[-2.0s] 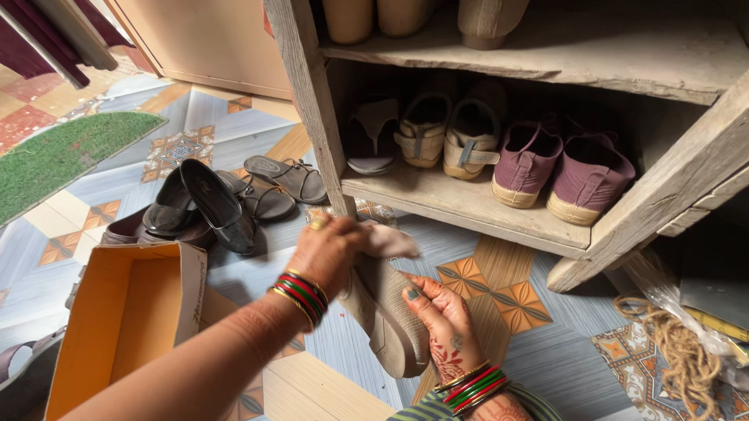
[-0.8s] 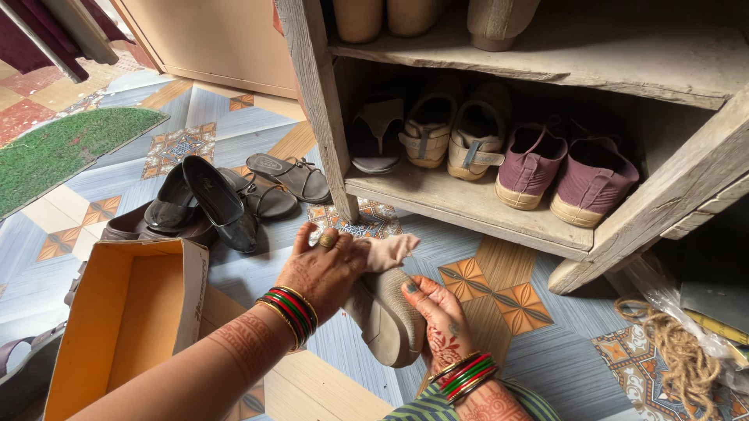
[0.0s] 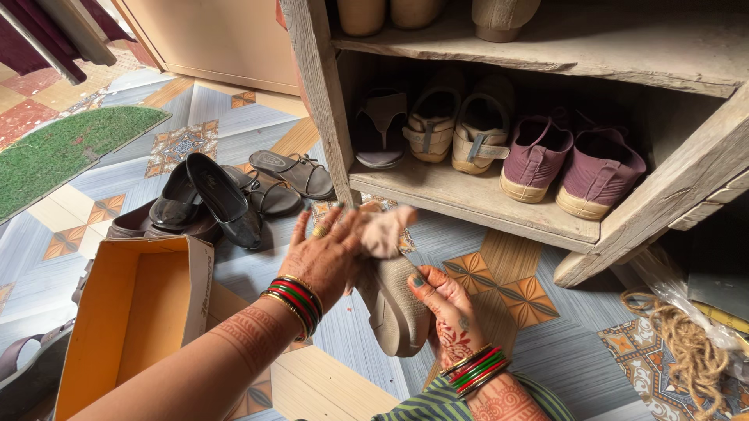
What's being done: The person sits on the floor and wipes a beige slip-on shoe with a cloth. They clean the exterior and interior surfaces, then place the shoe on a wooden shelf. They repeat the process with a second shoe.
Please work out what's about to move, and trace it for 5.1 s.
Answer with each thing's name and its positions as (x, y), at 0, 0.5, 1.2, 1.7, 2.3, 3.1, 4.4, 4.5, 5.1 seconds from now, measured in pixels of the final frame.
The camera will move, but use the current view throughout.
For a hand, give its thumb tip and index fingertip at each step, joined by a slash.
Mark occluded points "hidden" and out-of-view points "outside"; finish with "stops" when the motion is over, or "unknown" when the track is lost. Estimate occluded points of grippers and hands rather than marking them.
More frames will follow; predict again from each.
beige slip-on shoe: (391, 297) (404, 302) (367, 298) (373, 305) (406, 298) (389, 305) (413, 288) (423, 284) (432, 285)
pale pink cloth: (384, 230) (388, 230) (356, 224) (367, 232) (390, 226) (362, 216) (394, 253) (405, 231) (437, 229)
left hand: (350, 263)/(360, 223) (380, 284)/(417, 240) (325, 237)/(364, 224) (325, 256)/(356, 224) (370, 278)/(408, 230) (365, 258)/(390, 247) (402, 295)/(408, 243) (410, 283)/(415, 244) (410, 266)/(425, 235)
right hand: (415, 283)/(406, 274) (429, 273)/(416, 262) (409, 288)/(399, 282) (405, 295)/(395, 282) (429, 262)/(418, 250) (392, 290)/(390, 272) (438, 254)/(431, 261) (439, 251)/(431, 252) (456, 243)/(443, 254)

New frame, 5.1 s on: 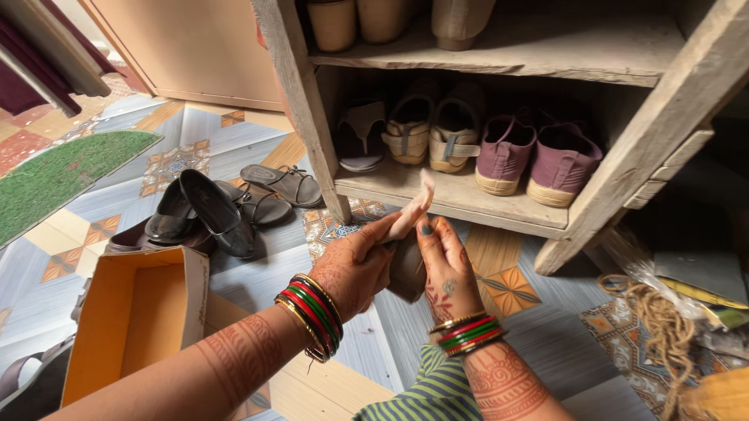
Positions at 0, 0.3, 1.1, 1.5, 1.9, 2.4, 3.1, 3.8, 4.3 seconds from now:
beige slip-on shoe: (406, 267) (404, 272) (415, 268) (423, 270) (429, 252) (396, 290) (380, 294) (361, 278) (358, 296)
pale pink cloth: (408, 216) (412, 219) (431, 220) (441, 225) (444, 204) (407, 228) (371, 237) (323, 241) (354, 267)
left hand: (386, 250)/(399, 223) (387, 248)/(395, 222) (404, 244)/(410, 210) (415, 253)/(429, 230) (423, 216)/(429, 211) (384, 242)/(381, 219) (364, 280)/(371, 257) (318, 252)/(326, 241) (342, 277)/(358, 268)
right hand: (425, 227)/(415, 238) (425, 230)/(414, 242) (438, 229)/(426, 221) (445, 235)/(436, 219) (455, 228)/(450, 240) (403, 261)/(398, 259) (386, 281)/(386, 270) (381, 275)/(384, 263) (370, 284)/(369, 273)

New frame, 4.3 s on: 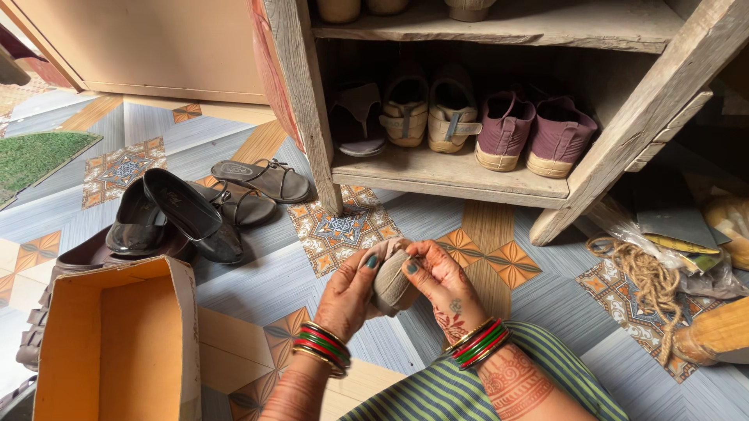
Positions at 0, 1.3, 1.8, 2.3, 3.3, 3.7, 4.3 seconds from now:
beige slip-on shoe: (393, 281) (394, 288) (394, 302) (392, 299) (405, 281) (391, 298) (388, 301)
pale pink cloth: (382, 251) (430, 253) (389, 266) (422, 271) (357, 298) (434, 278) (428, 287)
left hand: (373, 262)/(383, 252) (380, 308)/(374, 286) (378, 283)/(375, 283) (359, 290)/(360, 297) (343, 293)/(348, 289) (349, 294)/(354, 300) (350, 295)/(353, 297)
right hand: (409, 265)/(405, 255) (449, 243)/(446, 229) (386, 279)/(384, 255) (424, 262)/(428, 249) (363, 317)/(357, 295) (429, 257)/(436, 249) (425, 267)/(424, 253)

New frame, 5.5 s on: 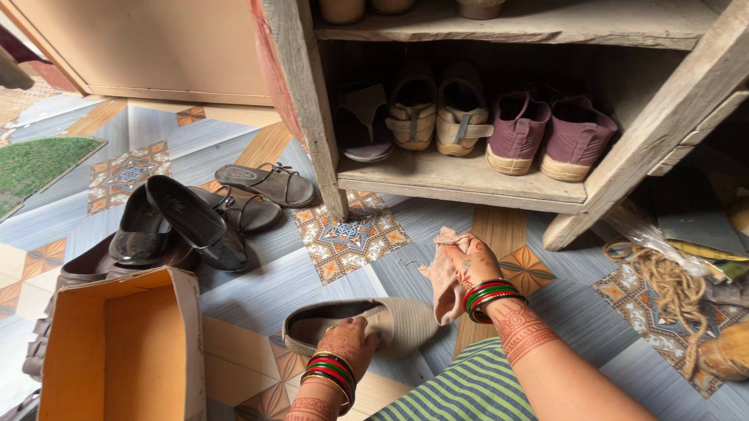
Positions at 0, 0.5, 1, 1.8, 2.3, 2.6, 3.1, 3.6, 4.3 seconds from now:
beige slip-on shoe: (365, 325) (362, 346) (389, 312) (371, 306) (333, 320) (376, 308) (362, 287) (372, 290) (375, 311)
pale pink cloth: (444, 276) (416, 319) (428, 269) (447, 248) (385, 300) (424, 291) (380, 328) (377, 345) (398, 289)
left hand: (375, 336)/(363, 323) (406, 353)/(399, 347) (391, 284)/(403, 280) (355, 273)/(378, 286) (357, 279)/(373, 282) (354, 272)/(380, 286) (358, 275)/(372, 276) (342, 267)/(381, 281) (340, 263)/(384, 285)
right hand: (448, 246)/(451, 244) (408, 299)/(405, 260) (433, 241)/(445, 219) (459, 248)/(450, 227) (393, 300)/(380, 272) (410, 276)/(403, 272) (384, 303)/(369, 289) (374, 329)/(364, 315) (398, 290)/(389, 284)

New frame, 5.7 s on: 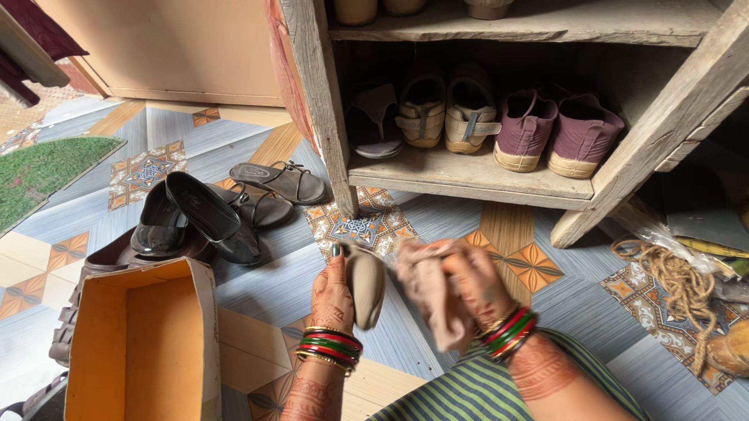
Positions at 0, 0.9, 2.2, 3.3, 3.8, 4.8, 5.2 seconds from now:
beige slip-on shoe: (364, 284) (356, 287) (379, 330) (376, 318) (377, 323) (403, 273) (387, 284)
pale pink cloth: (433, 290) (379, 284) (382, 304) (403, 295) (366, 300) (454, 226) (376, 251)
left hand: (335, 254)/(352, 259) (289, 258)/(354, 250) (365, 278)/(372, 283) (316, 263)/(349, 285) (313, 263)/(344, 276) (379, 260)/(379, 227) (371, 258)/(360, 222)
right hand: (444, 256)/(427, 252) (396, 316)/(363, 281) (397, 312)/(377, 282) (412, 303)/(393, 289) (382, 317)/(363, 295) (468, 245)/(466, 210) (407, 273)/(395, 248)

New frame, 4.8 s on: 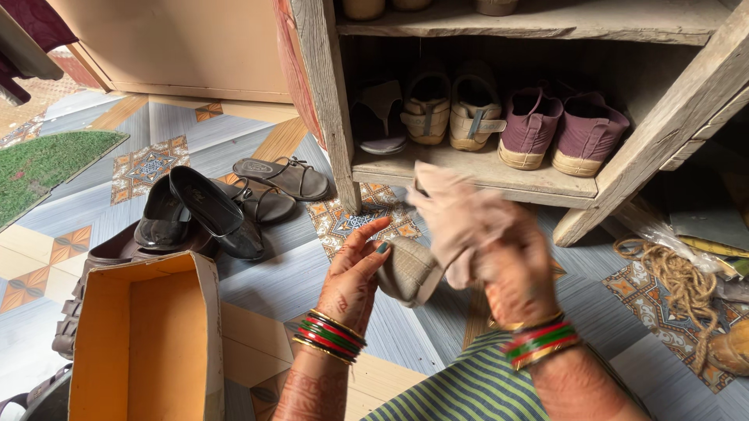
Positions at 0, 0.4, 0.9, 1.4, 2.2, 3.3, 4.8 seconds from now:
beige slip-on shoe: (407, 269) (391, 279) (392, 276) (336, 247) (323, 243) (335, 246) (352, 320)
pale pink cloth: (459, 222) (380, 246) (379, 191) (381, 285) (332, 257) (371, 286) (424, 240)
left hand: (383, 256)/(383, 223) (375, 254)/(365, 218) (365, 249)/(354, 217) (303, 257)/(296, 234) (312, 255)/(302, 228) (304, 254)/(306, 230) (355, 356)/(360, 337)
right hand: (473, 241)/(471, 206) (411, 268)/(399, 244) (397, 218)/(385, 189) (409, 308)/(385, 282) (362, 292)/(335, 259) (394, 306)/(376, 291) (444, 250)/(442, 234)

